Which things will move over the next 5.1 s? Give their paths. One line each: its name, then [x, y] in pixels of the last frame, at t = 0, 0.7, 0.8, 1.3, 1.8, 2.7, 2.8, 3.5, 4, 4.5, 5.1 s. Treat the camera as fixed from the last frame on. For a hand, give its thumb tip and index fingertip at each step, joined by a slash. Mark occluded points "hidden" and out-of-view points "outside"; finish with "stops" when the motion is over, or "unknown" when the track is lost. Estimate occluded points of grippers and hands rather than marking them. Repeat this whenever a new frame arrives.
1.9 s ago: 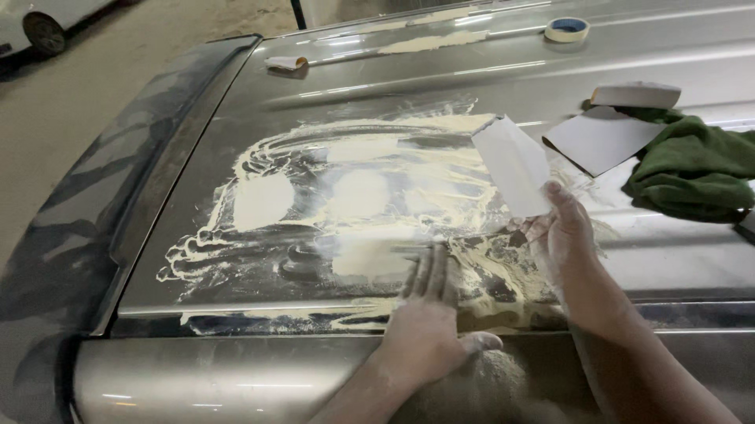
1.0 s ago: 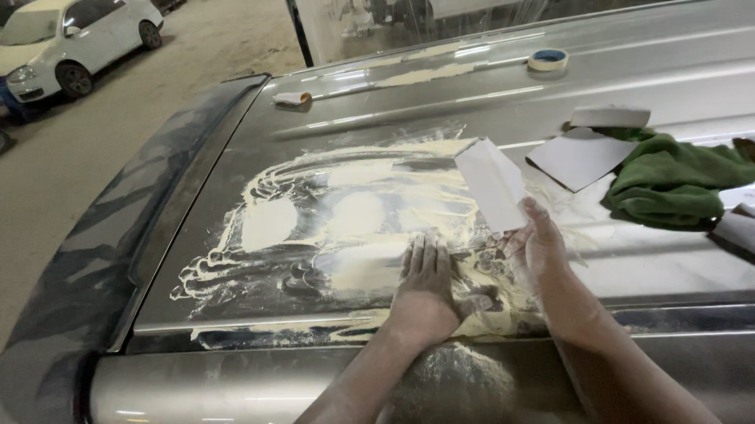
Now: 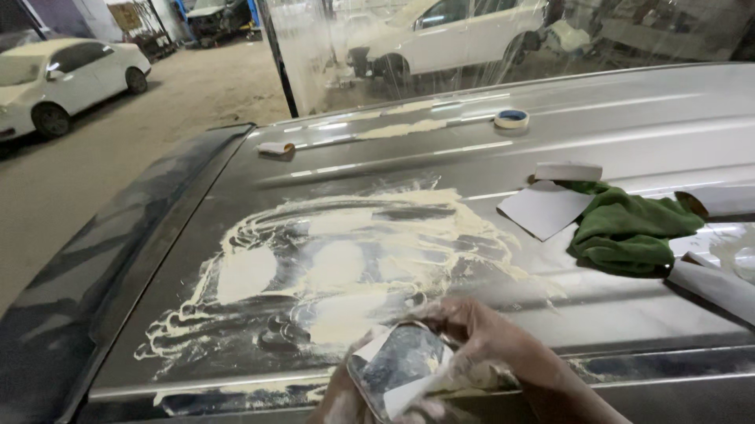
sanding block wrapped in white sandpaper: [399, 369] [456, 314] [465, 304] [477, 292] [483, 289] [478, 295] [479, 295] [476, 294] [470, 299] stops
left hand: [388, 343]/[401, 327] [414, 325]/[372, 292] [368, 326]/[313, 294] [456, 350]/[398, 286] [380, 349]/[339, 300] [435, 362]/[402, 289] [413, 359]/[389, 306] [396, 308]/[348, 273] [372, 256]/[331, 235] [417, 269]/[371, 234] [352, 311]/[311, 273]
right hand: [442, 371]/[409, 325] [452, 333]/[459, 271] [465, 336]/[473, 285] [489, 283]/[475, 256] [495, 264]/[480, 265] [491, 270]/[467, 271] [491, 270]/[469, 269] [483, 267]/[475, 267] [467, 314]/[470, 272] [468, 289]/[456, 270] [479, 276]/[463, 269]

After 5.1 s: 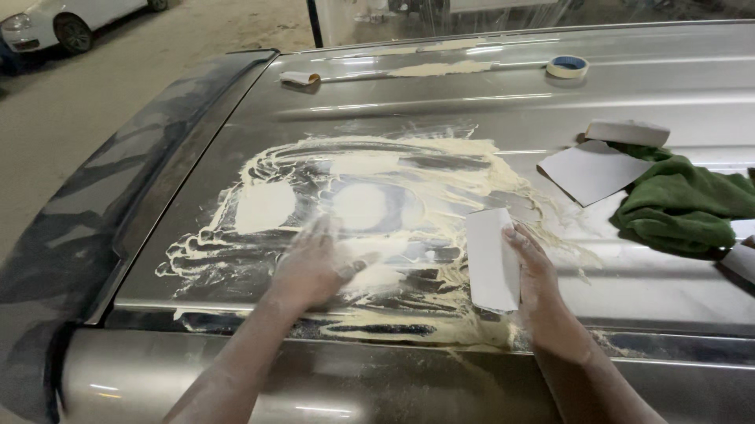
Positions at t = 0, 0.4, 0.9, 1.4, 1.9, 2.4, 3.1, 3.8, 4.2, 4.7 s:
sanding block wrapped in white sandpaper: [492, 260] [494, 257] [497, 259] [500, 260] [387, 216] [387, 218] [387, 201] [382, 215] [373, 209] [374, 212]
left hand: [371, 257]/[331, 214] [415, 260]/[369, 219] [388, 209]/[342, 183] [380, 249]/[374, 229] [243, 207]/[216, 195] [247, 204]/[226, 195] [261, 186]/[249, 177] [271, 188]/[257, 180] [268, 191]/[258, 183] [267, 185]/[254, 178]
right hand: [510, 236]/[492, 227] [505, 231]/[497, 230] [510, 235]/[493, 227] [511, 233]/[501, 232] [379, 237]/[376, 208] [380, 218]/[385, 215] [373, 206]/[380, 205] [372, 223]/[379, 221] [365, 215]/[375, 215] [367, 219]/[375, 219]

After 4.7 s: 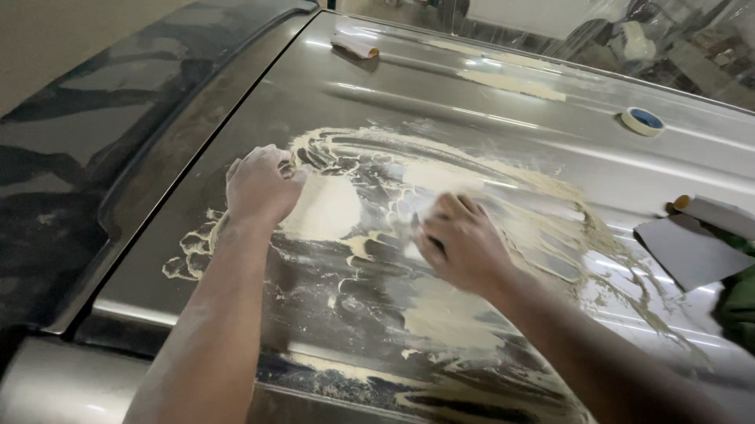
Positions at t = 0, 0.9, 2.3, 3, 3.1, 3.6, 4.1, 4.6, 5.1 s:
sanding block wrapped in white sandpaper: [429, 231] [455, 235] [474, 209] [445, 226] [444, 191] [428, 188] [420, 189] [426, 204] [439, 211]
right hand: [422, 238]/[427, 238] [447, 241]/[451, 241] [463, 212]/[474, 220] [438, 225]/[445, 233] [433, 191]/[443, 203] [417, 191]/[425, 198] [411, 192]/[419, 198] [416, 206]/[422, 206] [438, 212]/[446, 218]

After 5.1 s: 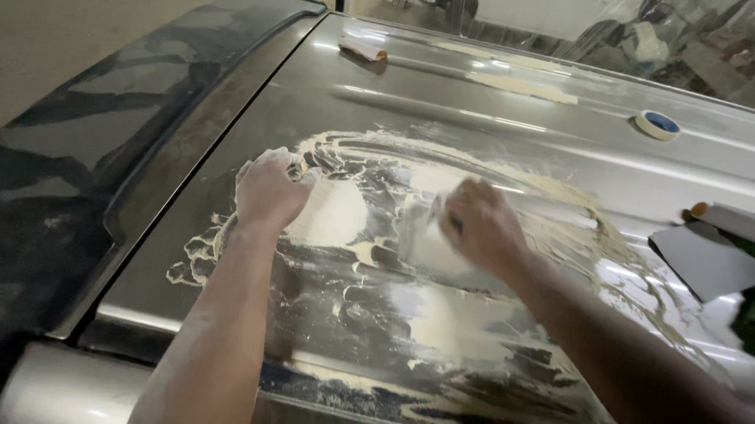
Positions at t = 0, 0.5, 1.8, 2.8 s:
sanding block wrapped in white sandpaper: [446, 216] [457, 227] [462, 209] [424, 246]
right hand: [445, 217]/[453, 223] [454, 228]/[467, 240] [456, 213]/[462, 209] [414, 249]/[426, 248]

